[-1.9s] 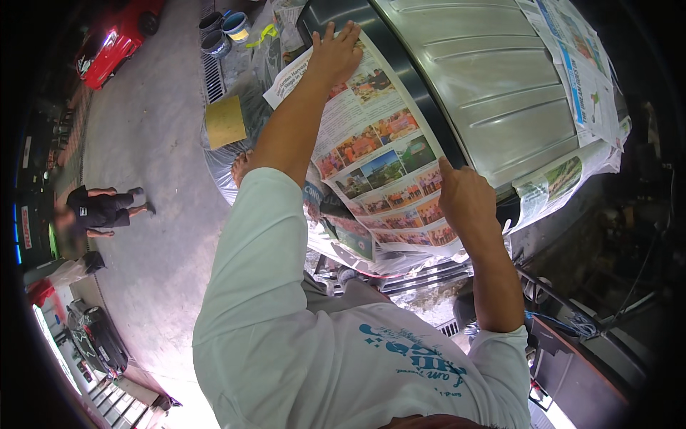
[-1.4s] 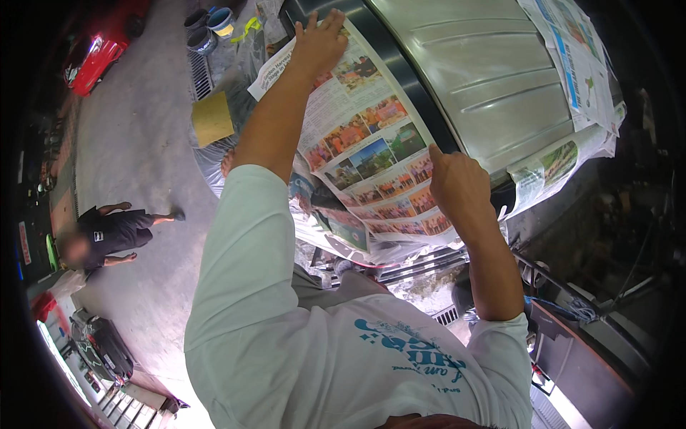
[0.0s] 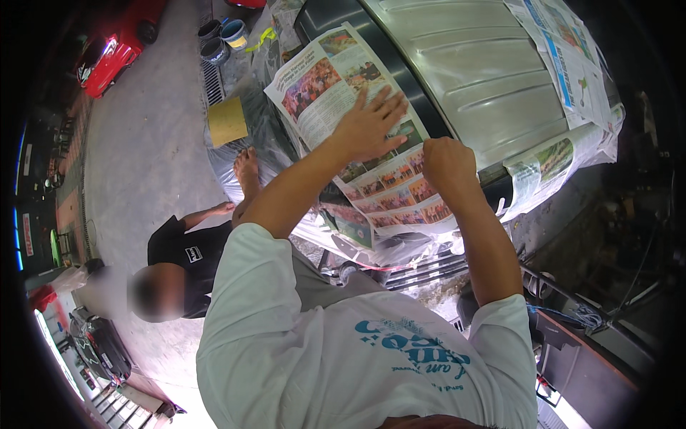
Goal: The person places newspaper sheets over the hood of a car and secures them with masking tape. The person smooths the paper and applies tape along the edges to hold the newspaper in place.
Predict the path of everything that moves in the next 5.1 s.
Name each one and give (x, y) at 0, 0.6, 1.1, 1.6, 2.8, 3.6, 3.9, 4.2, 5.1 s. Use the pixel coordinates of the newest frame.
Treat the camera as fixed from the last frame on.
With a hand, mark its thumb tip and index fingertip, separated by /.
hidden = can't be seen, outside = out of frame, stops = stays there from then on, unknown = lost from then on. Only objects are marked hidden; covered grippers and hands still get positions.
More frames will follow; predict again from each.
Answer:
newspaper sheet with orange photo grid: (359, 134) (370, 154) (375, 142) (376, 144) (373, 146) (375, 152) (376, 146) stops
roll of masking tape: hidden (474, 216) hidden hidden hidden (462, 248) (467, 243) (472, 244) (464, 245)
left hand: (402, 137)/(405, 102) (425, 158)/(422, 119) (419, 157)/(429, 129) (425, 173)/(432, 139) (442, 220)/(457, 195) (440, 221)/(456, 207) (440, 215)/(457, 192) (440, 215)/(454, 188) (440, 216)/(456, 197)
right hand: (431, 154)/(432, 157) (472, 202)/(469, 187) (462, 221)/(461, 206) (463, 219)/(457, 208) (461, 216)/(457, 203) (459, 217)/(461, 225) stops

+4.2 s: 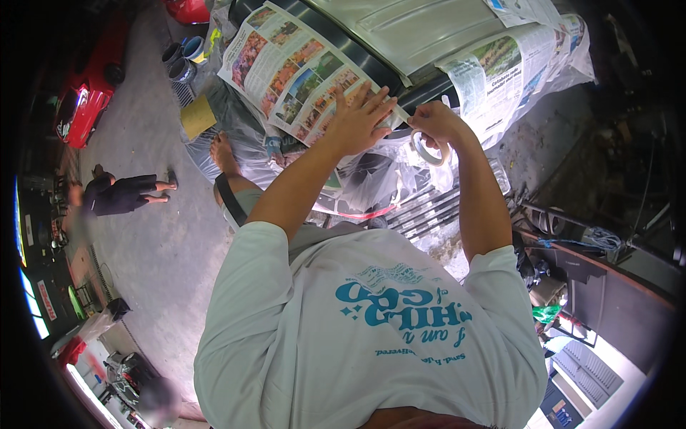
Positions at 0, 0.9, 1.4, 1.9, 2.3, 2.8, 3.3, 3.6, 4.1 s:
newspaper sheet with orange photo grid: (307, 84) (306, 83) (304, 83) (306, 81) (311, 78) (305, 72) (324, 155) (378, 204) (453, 235)
roll of masking tape: (430, 148) (424, 154) (424, 152) (422, 151) (426, 187) (429, 224) (463, 223) (495, 208) (497, 221)
left hand: (388, 130)/(394, 100) (388, 130)/(399, 108) (401, 112)/(416, 100) (402, 117)/(403, 115) (398, 105)/(401, 104) (389, 140)/(406, 133) (439, 222)/(456, 216) (460, 246)/(475, 239) (452, 229)/(461, 220)
right hand: (409, 121)/(418, 129) (408, 123)/(416, 134) (407, 122)/(414, 130) (404, 117)/(412, 128) (395, 144)/(397, 143) (431, 204)/(429, 199) (477, 210)/(490, 194) (499, 224)/(520, 194) (495, 228)/(523, 201)

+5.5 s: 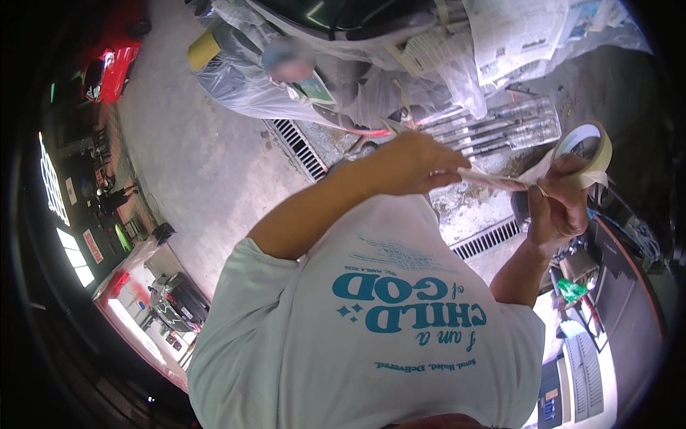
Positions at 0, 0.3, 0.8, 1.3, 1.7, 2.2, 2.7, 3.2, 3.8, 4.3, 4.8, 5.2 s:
newspaper sheet with orange photo grid: (488, 179) (473, 177) (460, 167) (373, 125) (371, 85) (367, 34) (375, 31) (373, 36) (381, 33) (383, 23) (390, 28) (389, 26)
roll of masking tape: (580, 156) (586, 131) (656, 150) (622, 124) (594, 41) hidden hidden hidden hidden outside stops
left hand: (455, 182)/(463, 170) (431, 189)/(437, 176) (355, 164)/(361, 151) (260, 122)/(261, 112) (251, 94)/(254, 89) (238, 94)/(239, 91) (261, 85)/(256, 81) (255, 79)/(250, 76) outside outside outside outside
right hand: (523, 184)/(541, 182) (527, 173)/(547, 169) (643, 178)/(649, 170) (614, 132)/(615, 127) (577, 45)/(579, 42) outside outside outside outside outside stops

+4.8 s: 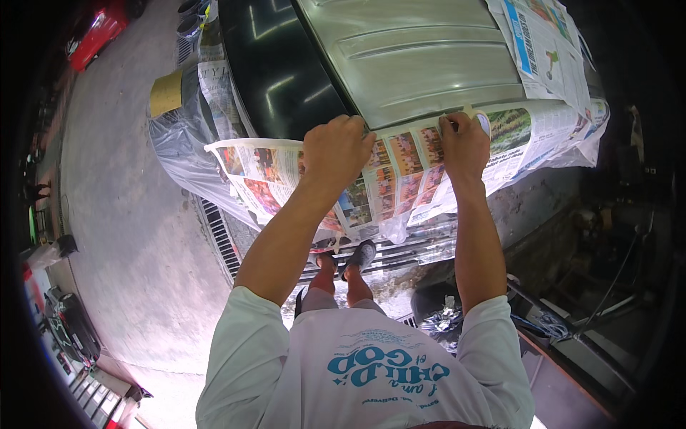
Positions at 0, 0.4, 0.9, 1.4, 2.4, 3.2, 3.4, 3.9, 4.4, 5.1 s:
roll of masking tape: (479, 123) (480, 123) (480, 121) (478, 122) (482, 123) (493, 122) (488, 121) (468, 128) (457, 128) (436, 133)
right hand: (444, 118)/(449, 119) (444, 117)/(449, 118) (445, 115)/(448, 116) (442, 117)/(447, 117) (442, 117)/(451, 119) (460, 134)/(446, 117) (449, 134)/(435, 115) (423, 141)/(417, 123) (409, 142)/(406, 124) (394, 152)/(382, 132)

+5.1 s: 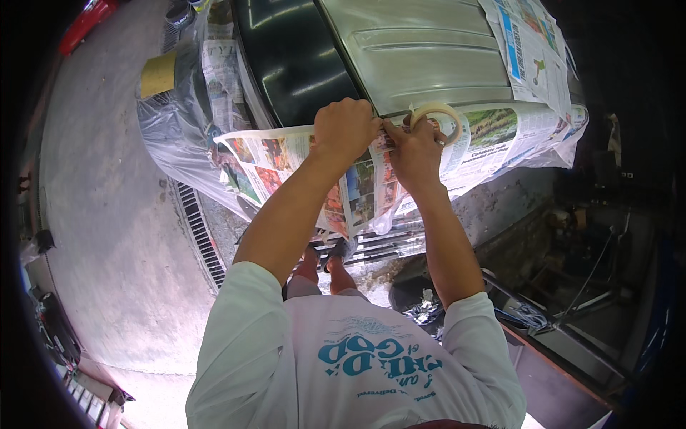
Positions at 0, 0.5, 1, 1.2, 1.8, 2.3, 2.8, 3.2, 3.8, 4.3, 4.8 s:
newspaper sheet with orange photo grid: (352, 182) (350, 181) (347, 180) (348, 180) (349, 178) (352, 176) (349, 184) (347, 182) (344, 179) (337, 180) (334, 179)
roll of masking tape: (436, 125) (433, 123) (430, 126) (429, 125) (426, 123) (424, 123) (422, 123) (421, 120) (418, 126) stops
left hand: (375, 124)/(360, 122) (367, 123)/(353, 113) (357, 128)/(348, 108) (358, 126)/(346, 108) (359, 128)/(357, 111) (357, 127)/(358, 114) (358, 125)/(343, 101) (360, 124)/(347, 107) (338, 125)/(315, 116) (317, 129)/(282, 116) (313, 126)/(280, 110)
right hand: (397, 141)/(386, 122) (393, 141)/(382, 121) (393, 144)/(378, 124) (392, 145)/(377, 124) (390, 146)/(375, 126) (389, 146)/(374, 124) (388, 143)/(373, 122) (385, 141)/(373, 121) (383, 143)/(371, 124) (379, 141)/(373, 122) (368, 142)/(375, 123)

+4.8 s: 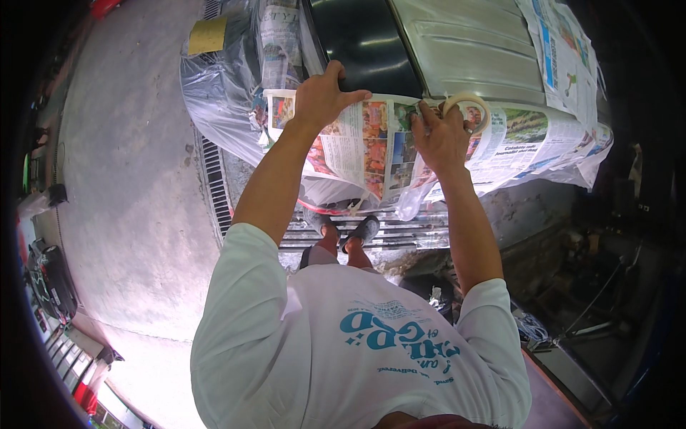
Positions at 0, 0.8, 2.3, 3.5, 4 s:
newspaper sheet with orange photo grid: (381, 148) (374, 152) (372, 156) (389, 155) (410, 156)
roll of masking tape: (466, 114) (422, 88) (382, 73) (479, 243) (422, 210)
left hand: (368, 96)/(337, 78) (320, 110)/(291, 97) (338, 101)/(314, 94) (374, 173)/(343, 134) (387, 172)/(430, 133)
right hand: (416, 118)/(424, 104) (395, 114)/(378, 94) (374, 108)/(341, 97) (487, 233)/(498, 215) (435, 193)/(436, 194)

